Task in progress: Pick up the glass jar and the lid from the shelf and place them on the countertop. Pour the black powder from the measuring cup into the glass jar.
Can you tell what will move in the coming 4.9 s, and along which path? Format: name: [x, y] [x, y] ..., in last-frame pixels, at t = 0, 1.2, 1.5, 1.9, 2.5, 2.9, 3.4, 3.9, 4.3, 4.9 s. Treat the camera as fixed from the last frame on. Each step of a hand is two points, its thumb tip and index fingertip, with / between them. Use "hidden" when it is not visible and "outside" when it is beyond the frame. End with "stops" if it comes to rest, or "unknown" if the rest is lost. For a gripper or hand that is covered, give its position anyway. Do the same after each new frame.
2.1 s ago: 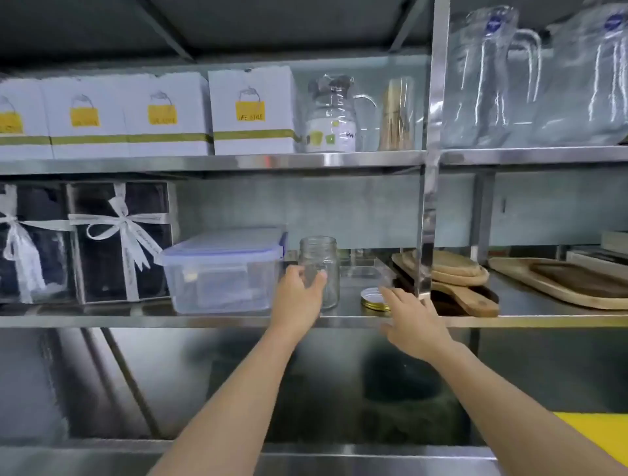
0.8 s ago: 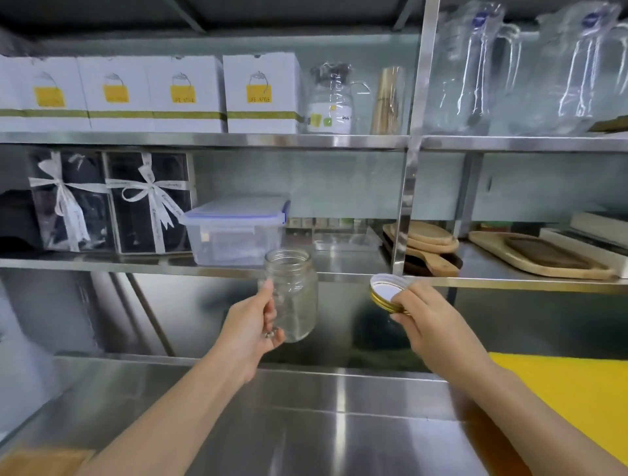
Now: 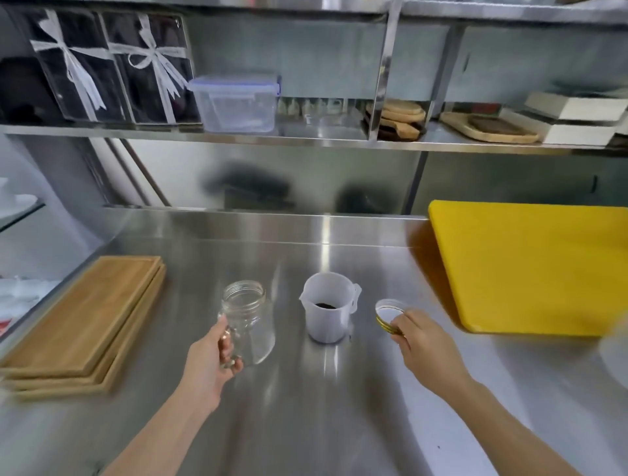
glass mason jar with handle: [248, 323] [267, 358] [267, 358] [272, 353] [278, 351] [289, 355] stops
gold metal jar lid: [391, 315] [363, 381] stops
translucent plastic measuring cup: [329, 307] [329, 307] [329, 307] [324, 312] [335, 304] [326, 288] [313, 291] [304, 288] [307, 289] [299, 286]
left hand: [229, 317]/[226, 337] [238, 341]/[221, 375] [239, 333]/[222, 364] [240, 335]/[232, 368] [247, 335]/[240, 374] [257, 337]/[248, 375] [260, 338]/[248, 369] [260, 337]/[251, 372] stops
right hand: [402, 342]/[400, 332] [375, 308]/[372, 305] [364, 299]/[360, 276] [346, 318]/[353, 318] [349, 275]/[354, 287] [325, 261]/[324, 261] [300, 268]/[301, 258] [286, 266]/[288, 255] [287, 272]/[290, 262] [280, 274]/[283, 263]

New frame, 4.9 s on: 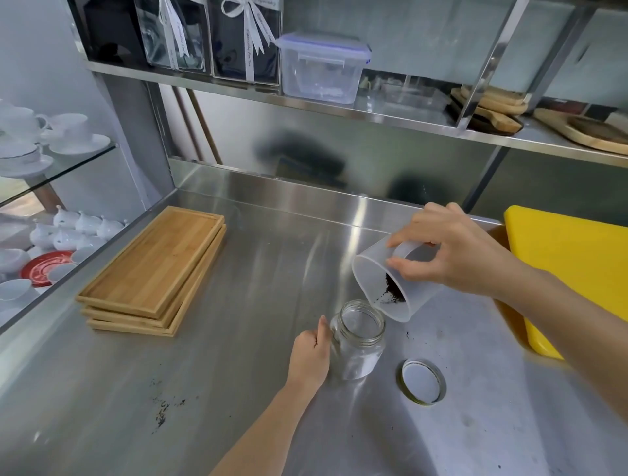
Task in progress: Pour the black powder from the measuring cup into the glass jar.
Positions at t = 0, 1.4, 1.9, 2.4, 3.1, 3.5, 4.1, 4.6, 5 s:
translucent plastic measuring cup: [400, 275] [398, 267] [396, 267] [388, 277] [386, 269] [388, 265] [391, 258] [393, 253] [389, 257]
right hand: [385, 259]/[386, 247] [384, 272]/[388, 255] [385, 275]/[386, 258] [372, 285]/[376, 268] [371, 279]/[378, 266] [372, 275]/[380, 261] [379, 272]/[383, 257] [379, 271]/[384, 253] [376, 273]/[383, 258]

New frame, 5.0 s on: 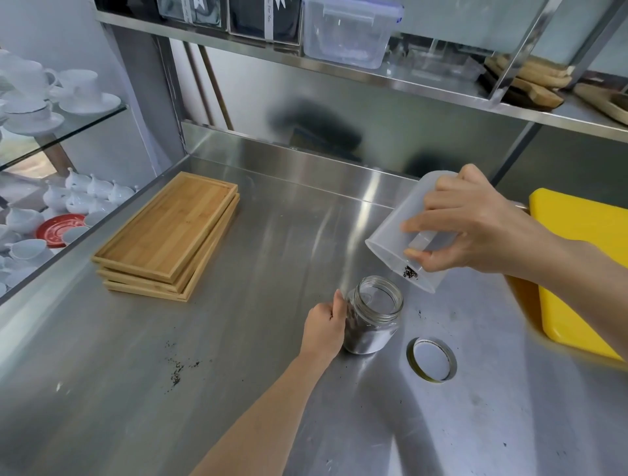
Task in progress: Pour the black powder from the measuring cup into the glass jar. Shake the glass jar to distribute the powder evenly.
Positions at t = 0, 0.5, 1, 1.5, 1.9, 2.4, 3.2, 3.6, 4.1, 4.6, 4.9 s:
translucent plastic measuring cup: [417, 232] [412, 238] [408, 244] [411, 242] [411, 246] [406, 257] [453, 267] [451, 276] [451, 285] stops
left hand: [339, 290]/[330, 322] [339, 291]/[328, 320] [339, 291]/[330, 322] [339, 291]/[329, 322] [339, 291]/[329, 321] [338, 291]/[329, 322] [336, 293]/[329, 321] [335, 293]/[328, 322] [334, 293]/[329, 324] [338, 294]/[333, 326] [336, 282]/[332, 306]
right hand: [403, 247]/[410, 232] [402, 252]/[407, 238] [397, 255]/[404, 242] [401, 253]/[411, 241] [403, 261]/[411, 251] [400, 276]/[405, 264] [480, 244]/[471, 249] [480, 281]/[467, 288] [482, 288]/[476, 294] [395, 319]/[409, 275] [372, 363]/[375, 292]

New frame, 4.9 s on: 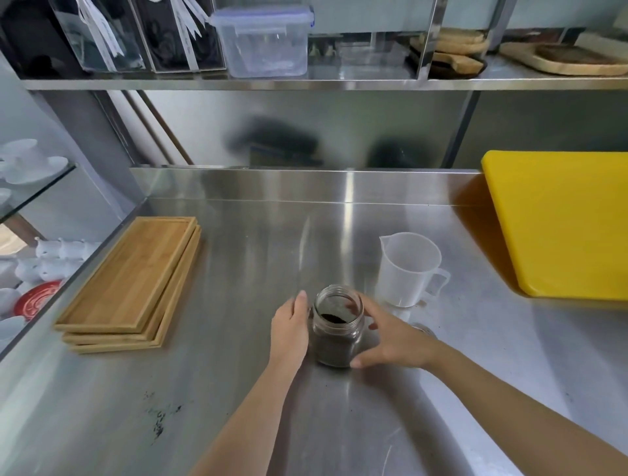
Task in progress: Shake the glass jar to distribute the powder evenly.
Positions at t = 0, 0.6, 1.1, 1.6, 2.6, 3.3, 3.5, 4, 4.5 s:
glass mason jar with handle: [337, 327] [335, 349] [352, 329] [364, 323] [358, 333] [356, 323] [362, 321] [356, 341] [353, 351]
left hand: [302, 292]/[302, 316] [312, 300]/[341, 317] [301, 281]/[310, 274] [313, 283]/[338, 279] [322, 292]/[365, 304] [316, 293]/[352, 294] [322, 289]/[352, 292] [323, 314]/[348, 316] [321, 327]/[345, 334]
right hand: [347, 365]/[339, 293] [344, 389]/[332, 320] [339, 366]/[354, 299] [358, 366]/[364, 297] [353, 368]/[358, 300] [406, 284]/[382, 287] [397, 293]/[374, 292] [378, 312]/[357, 314] [377, 324]/[361, 326]

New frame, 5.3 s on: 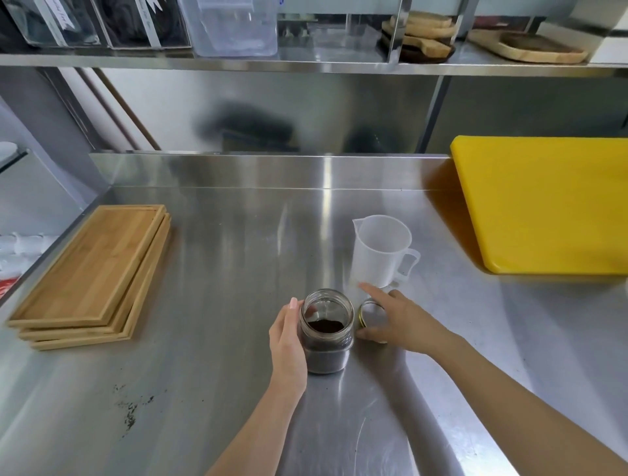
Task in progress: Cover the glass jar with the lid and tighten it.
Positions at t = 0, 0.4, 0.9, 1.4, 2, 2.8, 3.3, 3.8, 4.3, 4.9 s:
gold metal jar lid: [376, 318] [366, 269] [319, 309] [290, 327] [288, 338] [280, 334] [287, 335] [290, 343] [286, 339] [284, 338]
left hand: [295, 300]/[318, 307] [297, 301]/[316, 311] [299, 301]/[316, 315] [298, 303]/[318, 309] [292, 303]/[311, 300] [344, 358]/[324, 299] stops
right hand: [356, 329]/[359, 280] [344, 281]/[377, 256] [328, 326]/[350, 305] [328, 336]/[317, 293] [332, 340]/[298, 290] [304, 342]/[323, 287] [310, 341]/[314, 293] [336, 340]/[293, 306] [337, 334]/[290, 304] [324, 340]/[297, 303]

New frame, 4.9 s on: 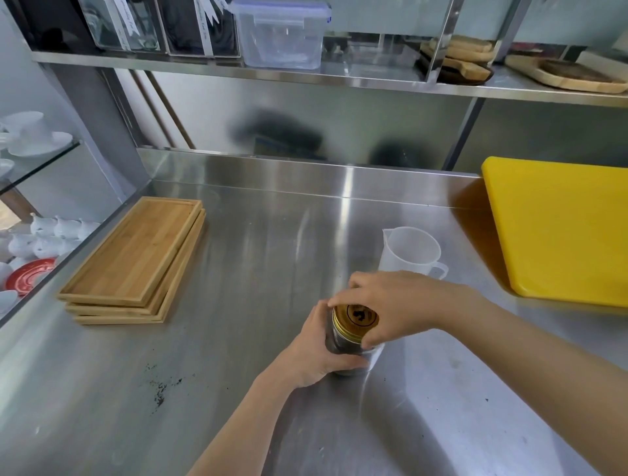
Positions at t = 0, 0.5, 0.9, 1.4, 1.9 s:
glass mason jar with handle: [352, 339] [352, 339] [351, 345] [360, 349] [362, 349]
left hand: [369, 362]/[347, 306] [369, 363]/[348, 307] [358, 372]/[357, 314] [387, 366]/[359, 317] [386, 354]/[342, 316]
right hand: [353, 340]/[328, 302] [359, 343]/[330, 297] [343, 345]/[338, 313] [348, 349]/[344, 316] [341, 341]/[345, 311]

